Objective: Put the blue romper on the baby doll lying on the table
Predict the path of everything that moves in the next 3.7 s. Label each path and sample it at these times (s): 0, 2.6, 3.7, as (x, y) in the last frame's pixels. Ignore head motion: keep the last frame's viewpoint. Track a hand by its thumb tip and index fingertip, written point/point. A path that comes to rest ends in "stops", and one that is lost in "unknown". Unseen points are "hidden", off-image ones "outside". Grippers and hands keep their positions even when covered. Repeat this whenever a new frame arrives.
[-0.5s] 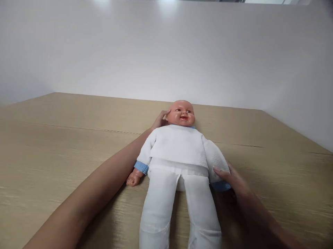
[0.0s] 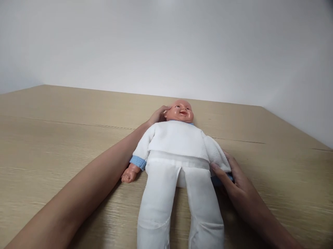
baby doll in white clothes: (178, 156) (177, 148) (177, 148)

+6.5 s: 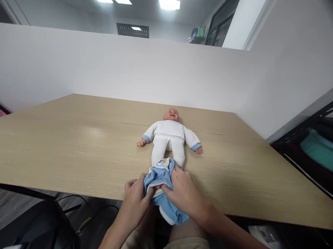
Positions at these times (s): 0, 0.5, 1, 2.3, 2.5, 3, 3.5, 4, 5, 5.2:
blue fleece romper: (164, 187) (167, 172) (169, 153) (177, 157) (175, 159) (177, 157) (175, 151) stops
left hand: (154, 183)/(154, 186) (156, 167)/(154, 161) (156, 148)/(158, 146) (175, 155)/(179, 149) (177, 153)/(176, 150) (175, 150)/(179, 150) (171, 156)/(176, 153) (178, 150)/(186, 144) (184, 145)/(186, 144) (183, 149)/(188, 144)

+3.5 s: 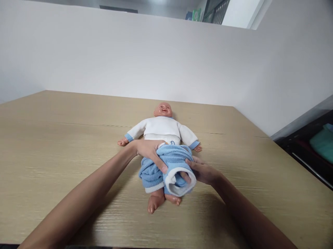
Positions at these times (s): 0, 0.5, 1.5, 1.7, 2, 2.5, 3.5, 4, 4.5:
blue fleece romper: (168, 166) (168, 166) (168, 162) (169, 163) (170, 164) (172, 184) (167, 180) (163, 177) (161, 171)
left hand: (160, 176)/(169, 168) (171, 165)/(181, 153) (179, 156)/(182, 152) (178, 161)/(184, 152) (179, 162)/(186, 152) (176, 183)/(177, 166) (168, 181)/(172, 167) (153, 177)/(153, 163) unknown

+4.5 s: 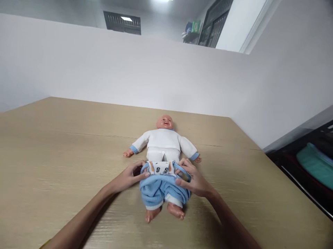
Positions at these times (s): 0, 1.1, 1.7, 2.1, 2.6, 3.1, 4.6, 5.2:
blue fleece romper: (164, 185) (163, 171) (163, 168) (162, 168) (158, 170) (158, 167) (161, 171) (159, 171)
right hand: (176, 177)/(176, 175) (177, 151)/(177, 155) (179, 147)/(181, 151) (179, 151)/(178, 154) (180, 148)/(180, 151) (179, 151)/(176, 151) unknown

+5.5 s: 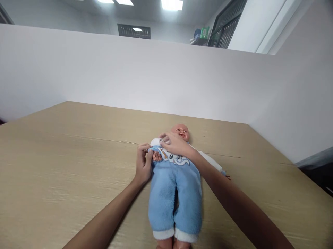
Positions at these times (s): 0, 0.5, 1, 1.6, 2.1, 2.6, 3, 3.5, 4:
left hand: (151, 151)/(151, 150) (153, 146)/(152, 148) (158, 142)/(156, 143) (164, 139)/(162, 141) unknown
right hand: (163, 144)/(160, 141) (161, 148)/(167, 150) (166, 146)/(168, 149) (172, 145)/(173, 146) (174, 146)/(172, 144) (174, 146)/(175, 145) (174, 147)/(177, 147) (179, 146)/(182, 148) (216, 178)/(216, 167)

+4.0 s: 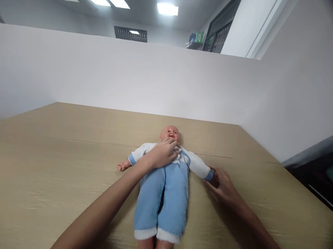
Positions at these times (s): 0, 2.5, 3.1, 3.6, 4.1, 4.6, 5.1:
left hand: (179, 152)/(181, 150) (178, 148)/(176, 144) (179, 148)/(177, 146) (161, 150)/(161, 149) (147, 160)/(149, 163) (148, 156)/(145, 161) (171, 155)/(171, 150)
right hand: (205, 179)/(206, 167) (187, 151)/(185, 151) (204, 168)/(203, 160) (193, 167)/(193, 159) (185, 166)/(185, 169) (184, 164)/(187, 164) (197, 169)/(200, 157)

